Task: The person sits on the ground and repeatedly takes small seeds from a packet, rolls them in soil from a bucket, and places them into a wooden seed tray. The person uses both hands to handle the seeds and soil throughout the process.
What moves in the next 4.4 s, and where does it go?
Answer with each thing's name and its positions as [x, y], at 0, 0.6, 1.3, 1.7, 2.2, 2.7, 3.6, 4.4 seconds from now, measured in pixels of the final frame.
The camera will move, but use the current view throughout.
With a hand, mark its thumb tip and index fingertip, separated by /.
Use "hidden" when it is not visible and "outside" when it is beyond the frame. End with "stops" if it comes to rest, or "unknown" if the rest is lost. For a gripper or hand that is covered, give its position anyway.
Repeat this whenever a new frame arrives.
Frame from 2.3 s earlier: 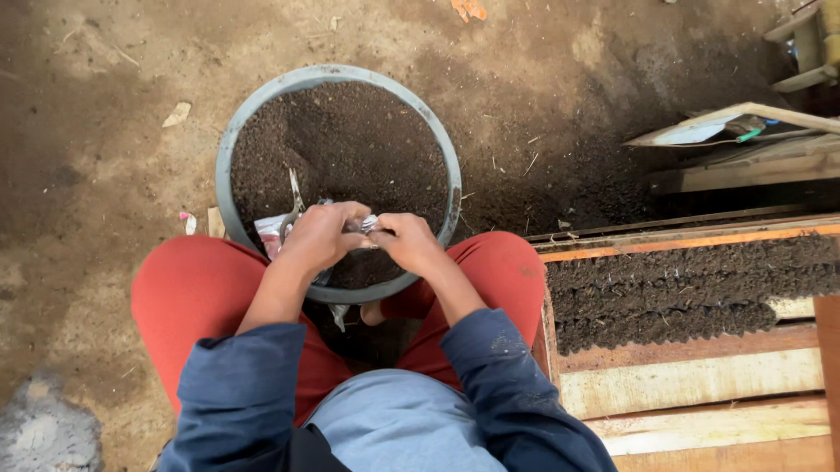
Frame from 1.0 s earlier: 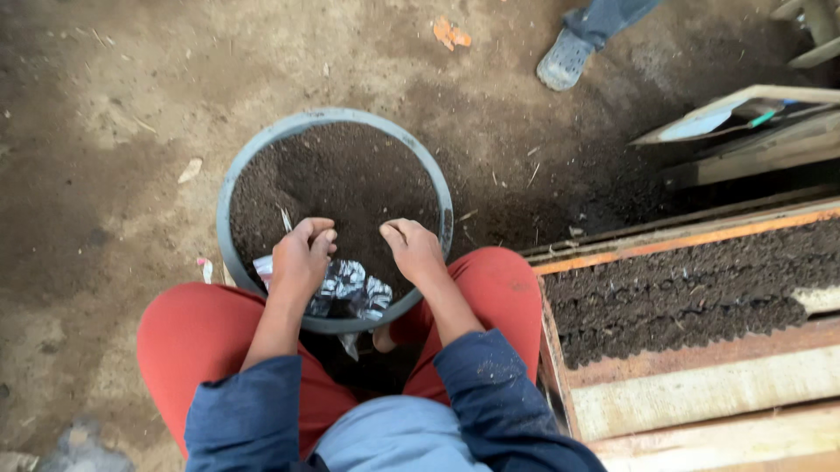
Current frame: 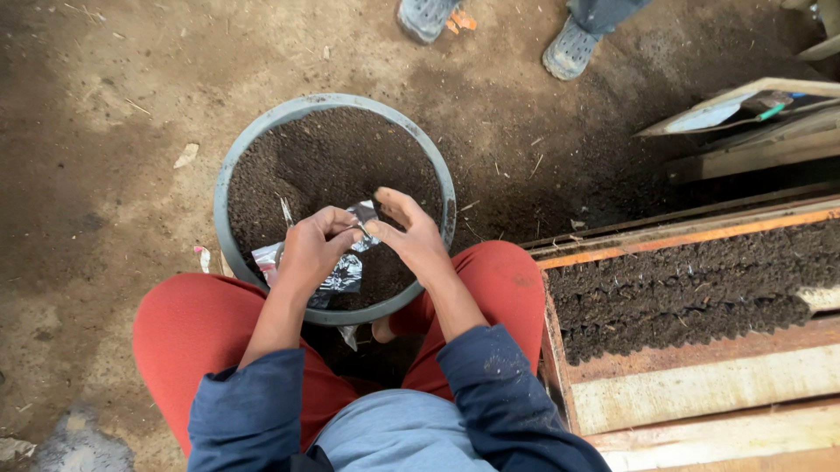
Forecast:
small clear plastic seedling bag: [364, 223] [364, 238] [356, 226] [360, 227] [368, 216] [365, 220] [410, 226] [763, 290]
left hand: [358, 231]/[354, 219] [362, 216]/[366, 224] [343, 224]/[359, 218] [368, 229]/[362, 212] [362, 218]/[377, 194] [383, 237]/[378, 217] [409, 255]/[410, 226] [720, 347]/[757, 322]
right hand: [366, 219]/[382, 188] [358, 237]/[370, 232] [365, 211]/[369, 199] [382, 163]/[375, 166] [393, 233]/[381, 219] [377, 222]/[378, 210] [406, 235]/[407, 222] [771, 277]/[765, 290]

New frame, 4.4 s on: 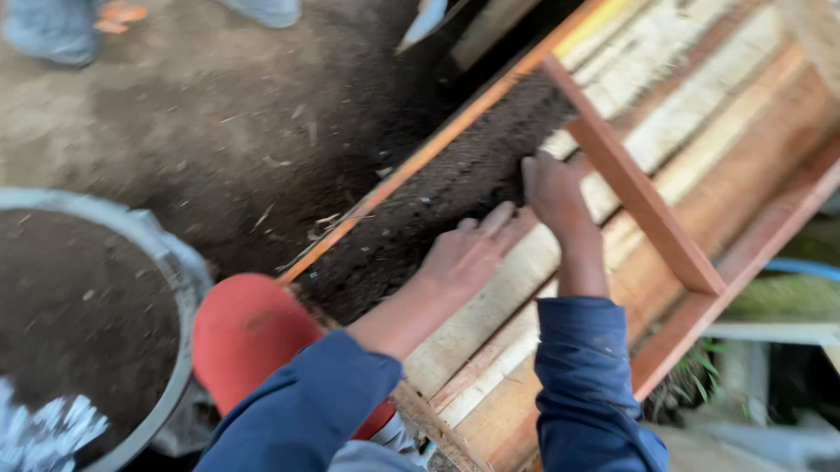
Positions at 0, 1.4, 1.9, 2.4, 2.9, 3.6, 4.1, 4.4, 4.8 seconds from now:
small clear plastic seedling bag: [66, 430] [48, 337] [83, 350] [72, 372] [90, 354] [86, 345] [114, 320] [115, 330] [119, 327]
left hand: [501, 257]/[518, 218] [38, 337]/[38, 337] [50, 332]/[73, 352] [66, 363]/[70, 362] [71, 356]/[90, 338] [92, 356]/[101, 337] [127, 337]/[118, 315] [139, 341]/[129, 309] [171, 337]/[168, 309]
right hand: [526, 164]/[530, 176] [24, 345]/[48, 312] [67, 335]/[67, 322] [61, 412]/[20, 382] [77, 291]/[90, 276] [62, 345]/[59, 350] [155, 357]/[136, 316] [36, 257]/[53, 289] [91, 374]/[57, 315]

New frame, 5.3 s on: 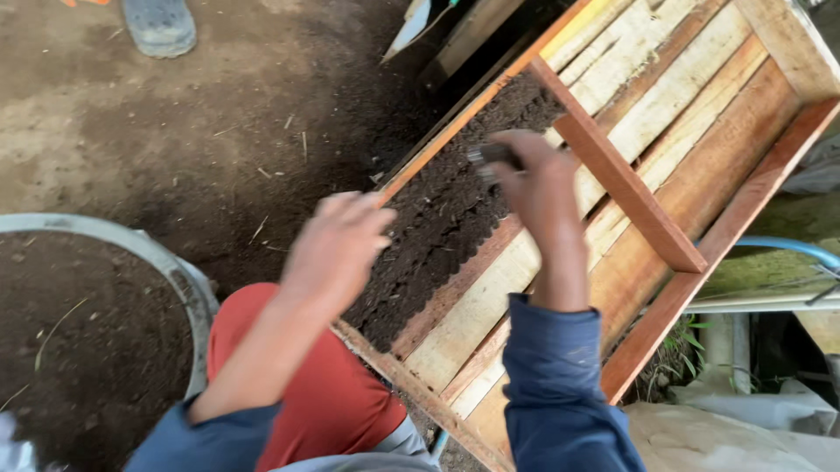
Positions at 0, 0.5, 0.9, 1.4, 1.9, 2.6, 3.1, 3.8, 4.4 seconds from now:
small clear plastic seedling bag: [496, 156] [520, 156] hidden hidden hidden hidden hidden hidden hidden
small clear plastic seedling bag: hidden hidden hidden hidden hidden [94, 364] [76, 360] [137, 330] [120, 366]
crumpled clear plastic seedling bags: hidden hidden hidden hidden hidden hidden hidden [138, 429] [65, 464]
left hand: [387, 241]/[393, 218] [496, 229]/[511, 206] [424, 249]/[426, 234] [47, 385]/[44, 376] [48, 403]/[43, 404] [21, 386]/[40, 385] [39, 384]/[88, 372] [121, 388]/[126, 400] [68, 376]/[74, 374]
right hand: [487, 174]/[485, 141] [514, 142]/[517, 150] [461, 131]/[471, 111] [90, 316]/[49, 316] [181, 443]/[198, 445] [55, 376]/[68, 367] outside/[48, 426] outside [55, 316]/[56, 314]

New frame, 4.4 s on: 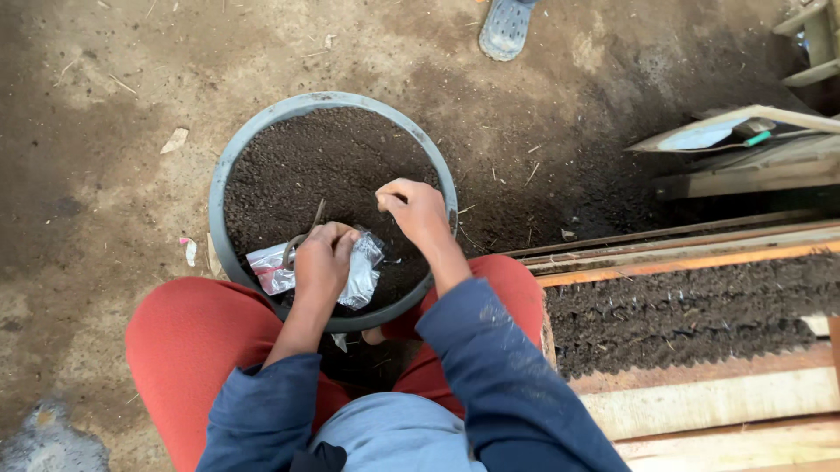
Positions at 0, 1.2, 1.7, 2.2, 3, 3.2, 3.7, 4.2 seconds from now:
small clear plastic seedling bag: [366, 246] [360, 217] [357, 229] [370, 234] [371, 224] [372, 225] [380, 232] [416, 219]
left hand: [353, 233]/[353, 233] [361, 235]/[355, 243] [336, 228]/[354, 224] [376, 232]/[375, 224] [383, 249]/[381, 234] [391, 244]/[382, 223] [405, 252]/[399, 221] [395, 244]/[389, 230]
right hand: [381, 192]/[378, 191] [362, 242]/[373, 243] [357, 201]/[364, 185] [397, 160]/[384, 167] [395, 219]/[375, 189] [379, 230]/[376, 213] [376, 178]/[373, 210] [427, 229]/[430, 221]

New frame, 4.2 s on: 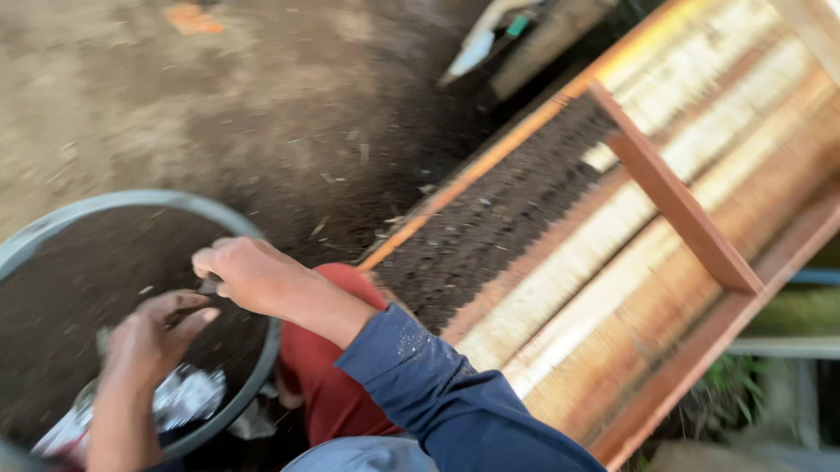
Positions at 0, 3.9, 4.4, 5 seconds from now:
small clear plastic seedling bag: hidden [17, 404] [125, 348] [130, 321]
right hand: [217, 288]/[212, 280] [288, 333]/[266, 341] [151, 323]/[153, 314] [144, 303]/[138, 302]

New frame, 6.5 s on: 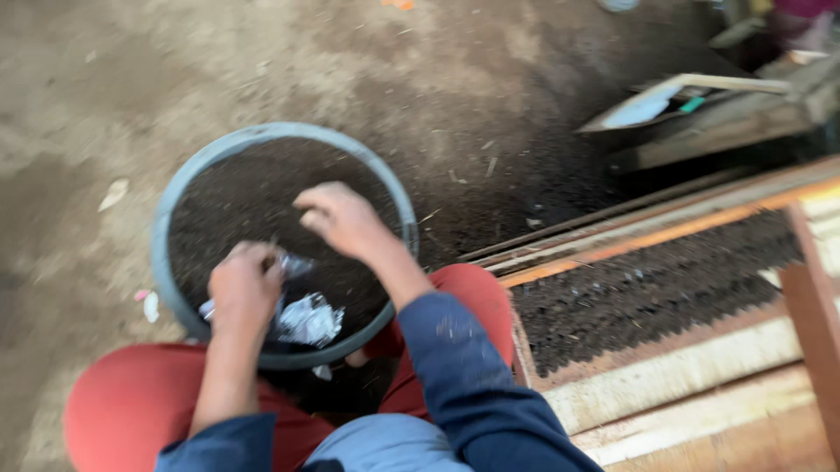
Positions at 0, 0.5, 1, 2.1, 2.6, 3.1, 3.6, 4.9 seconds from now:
small clear plastic seedling bag: [289, 265] [314, 262] [315, 261] [374, 249] outside [780, 276] hidden hidden
left hand: [279, 264]/[285, 259] [313, 262]/[325, 251] [328, 265]/[331, 253] [337, 272]/[340, 269] [669, 339]/[687, 324] [680, 351]/[704, 338] [423, 243]/[434, 247] [292, 257]/[296, 268]
right hand: [301, 227]/[299, 207] [328, 196]/[326, 195] [323, 201]/[315, 212] [371, 258]/[368, 237] [782, 295]/[804, 278] [749, 255]/[740, 271] [495, 224]/[494, 219] [300, 261]/[301, 250]

